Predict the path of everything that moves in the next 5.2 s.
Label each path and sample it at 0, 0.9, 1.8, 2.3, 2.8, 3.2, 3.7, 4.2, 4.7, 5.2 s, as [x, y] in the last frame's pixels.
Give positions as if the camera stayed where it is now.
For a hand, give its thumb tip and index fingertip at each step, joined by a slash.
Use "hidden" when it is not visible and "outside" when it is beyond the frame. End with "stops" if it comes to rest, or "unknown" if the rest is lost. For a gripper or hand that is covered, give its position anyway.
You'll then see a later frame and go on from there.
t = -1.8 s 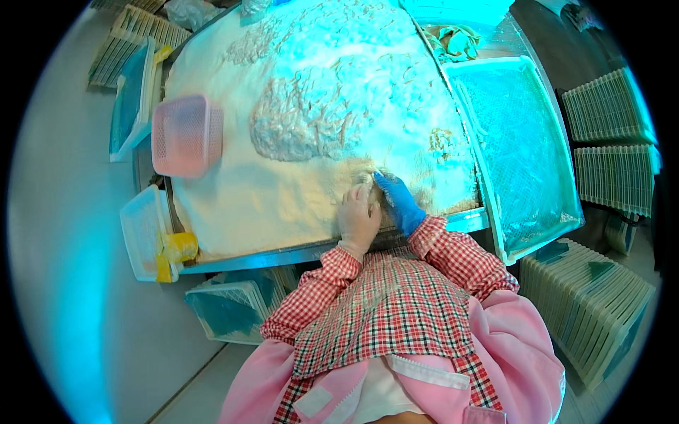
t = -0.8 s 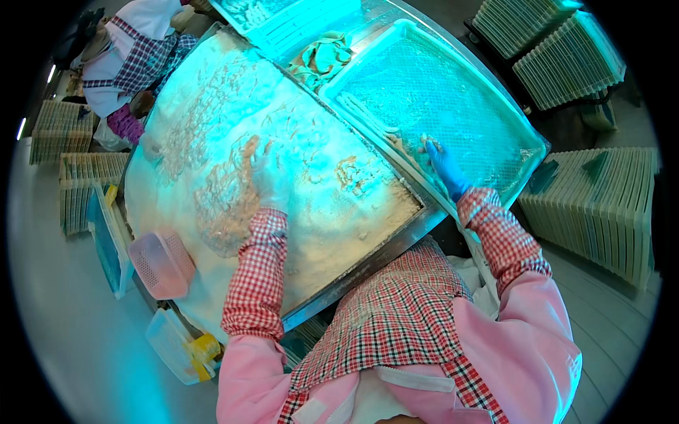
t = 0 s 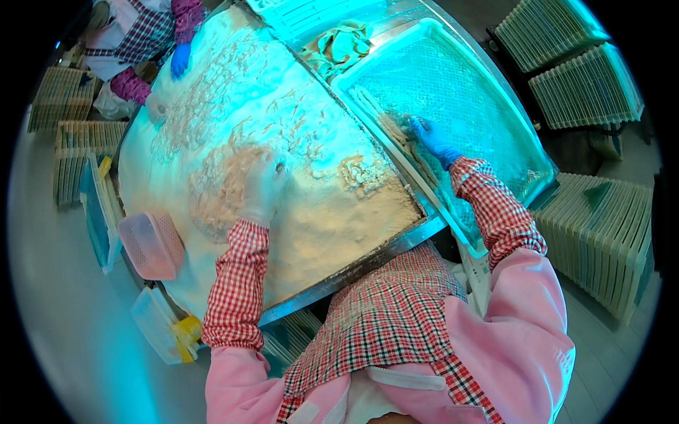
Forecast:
flour-coated food strip: hidden [290, 241] [304, 240] [337, 199] [379, 147] [389, 96] [389, 103] hidden hidden hidden
left hand: [286, 169]/[284, 162] [283, 262]/[275, 258] [303, 251]/[292, 237] [299, 234]/[302, 215] [263, 179]/[243, 173] [241, 190]/[233, 179] [239, 198]/[236, 190] [265, 269]/[258, 263] [280, 262]/[273, 248] [291, 260]/[285, 255]
right hand: [409, 119]/[407, 118] [323, 220]/[324, 196] [310, 220]/[307, 224] [311, 226]/[299, 222] [377, 121]/[367, 132] [397, 69]/[385, 79] [413, 92]/[412, 95] [310, 240]/[305, 221] [371, 174]/[374, 155] [333, 171]/[330, 158]

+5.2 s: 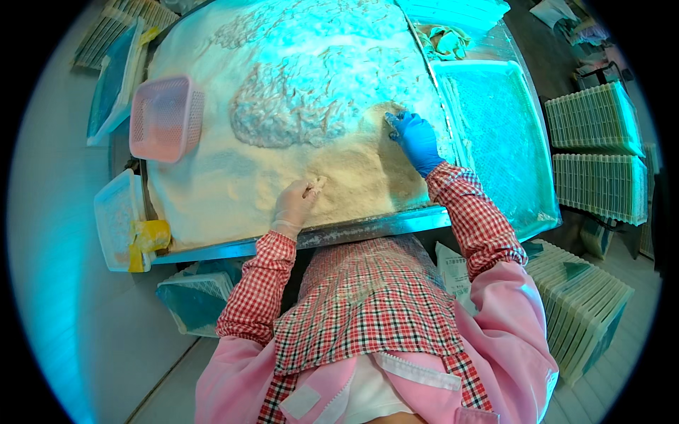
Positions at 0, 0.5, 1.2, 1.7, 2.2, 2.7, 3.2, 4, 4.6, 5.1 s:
flour-coated food strip: [316, 185] [327, 166] hidden hidden [320, 192] [420, 203] [491, 213] [476, 211] hidden hidden
flour-coated food strip: hidden hidden hidden hidden hidden hidden hidden hidden [284, 176] [275, 186]
left hand: [318, 193]/[312, 187] [326, 174]/[327, 170] [325, 166]/[318, 141] [328, 167]/[321, 139] [296, 177]/[289, 155] [340, 173]/[332, 148] [284, 115]/[280, 103] [284, 115]/[291, 105] [269, 198]/[272, 195] [274, 182]/[273, 169]
right hand: [396, 130]/[399, 118] [384, 144]/[371, 149] [338, 176]/[337, 156] [338, 175]/[323, 167] [325, 172]/[310, 176] [358, 176]/[342, 164] [501, 199]/[489, 198] [494, 218]/[490, 224] [458, 99]/[462, 87] [340, 199]/[328, 179]

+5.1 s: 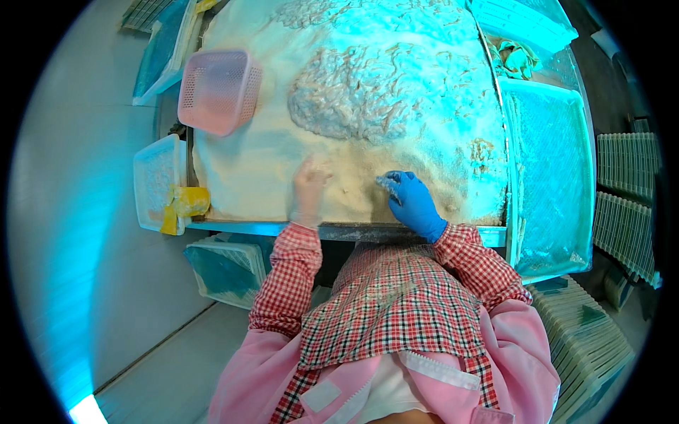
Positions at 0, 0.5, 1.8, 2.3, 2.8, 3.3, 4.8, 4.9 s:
flour-coated food strip: [325, 176] [391, 174] [517, 123] hidden hidden hidden hidden hidden
flour-coated food strip: hidden hidden hidden [369, 178] [378, 168] [397, 173] [527, 194] [527, 194]
flour-coated food strip: hidden hidden hidden hidden hidden hidden [382, 132] [369, 150]
left hand: [324, 171]/[325, 158] [395, 193]/[389, 174] [369, 70]/[373, 61] [346, 178]/[350, 165] [379, 191]/[378, 168] [399, 178]/[390, 155] [382, 156]/[381, 150] [364, 182]/[362, 175]
right hand: [388, 200]/[380, 179] [402, 165]/[391, 163] [539, 118]/[525, 118] [475, 156]/[473, 141] [406, 215]/[400, 196] [410, 173]/[399, 167] [543, 196]/[531, 192] [542, 196]/[534, 190]

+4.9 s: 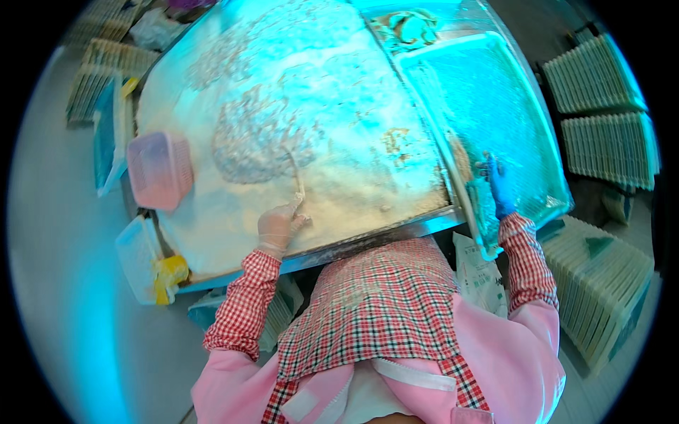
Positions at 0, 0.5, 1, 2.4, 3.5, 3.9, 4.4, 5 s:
flour-coated food strip: [298, 178] [293, 185] [282, 202] [472, 110] [453, 104] hidden hidden hidden
flour-coated food strip: hidden hidden hidden hidden [304, 167] [297, 192] [257, 201] [327, 188]
left hand: [299, 211]/[296, 205] [295, 223]/[289, 211] [283, 209]/[282, 199] [303, 154]/[285, 144] [305, 190]/[303, 181] [288, 213]/[283, 207] [267, 219]/[261, 209] [328, 196]/[328, 189]
right hand: [488, 157]/[480, 153] [348, 191]/[347, 169] [327, 233]/[317, 217] [465, 88]/[456, 95] [475, 97]/[468, 100] [383, 148]/[374, 140] [345, 220]/[332, 212] [368, 211]/[357, 203]

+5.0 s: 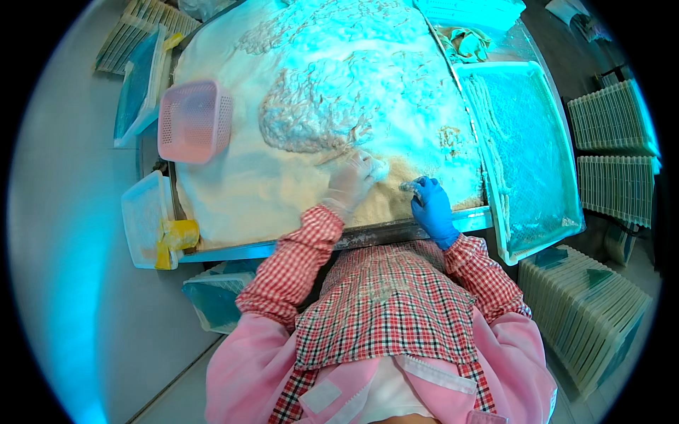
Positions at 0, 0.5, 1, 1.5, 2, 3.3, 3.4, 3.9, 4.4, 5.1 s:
flour-coated food strip: [376, 170] [383, 188] [458, 176] [514, 170] [505, 180] hidden hidden hidden hidden hidden
flour-coated food strip: hidden hidden hidden [324, 158] [323, 172] [316, 173] [310, 175] [323, 185] [369, 176] [505, 180]
left hand: [376, 178]/[376, 171] [382, 199]/[376, 180] [404, 173]/[397, 146] [326, 165]/[318, 158] [320, 194]/[311, 183] [316, 188]/[310, 185] [308, 194]/[302, 192] [325, 191]/[320, 177] [365, 191]/[358, 175] [339, 136]/[337, 117]
right hand: [410, 199]/[401, 189] [395, 176]/[388, 177] [412, 170]/[392, 167] [521, 151]/[509, 154] [512, 175]/[510, 169] [504, 137]/[504, 120] [497, 137]/[496, 118] [389, 205]/[374, 192] [376, 176]/[368, 177] [509, 163]/[499, 163]

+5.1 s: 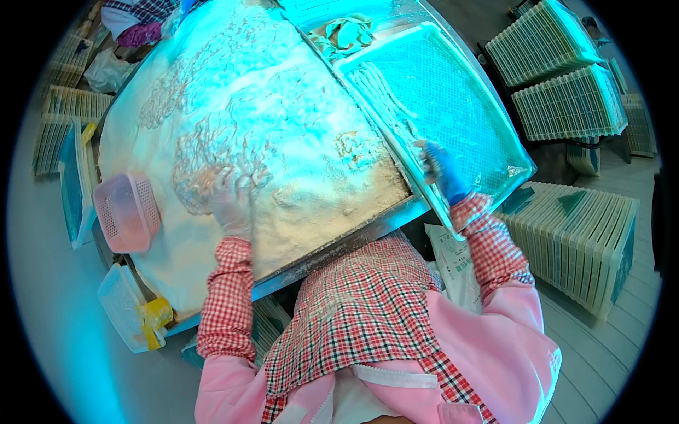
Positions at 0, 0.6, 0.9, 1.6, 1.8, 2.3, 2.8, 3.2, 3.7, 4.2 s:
flour-coated food strip: hidden [249, 186] [261, 228] [261, 234] [255, 236] [287, 215] [337, 207] [379, 201] [448, 195] [446, 188]
left hand: [245, 183]/[237, 167] [250, 199]/[250, 189] [254, 229]/[248, 222] [251, 241]/[243, 229] [259, 240]/[247, 227] [293, 229]/[282, 216] [300, 203]/[285, 183] [285, 170]/[267, 151] [234, 143]/[228, 132] [234, 143]/[232, 140]
right hand: [425, 144]/[416, 147] [456, 143]/[445, 144] [410, 145]/[405, 134] [317, 185]/[300, 166] [316, 210]/[297, 195] [293, 206]/[289, 211] [307, 200]/[296, 191] [395, 183]/[382, 180] [461, 190]/[457, 180] [461, 197]/[460, 185]

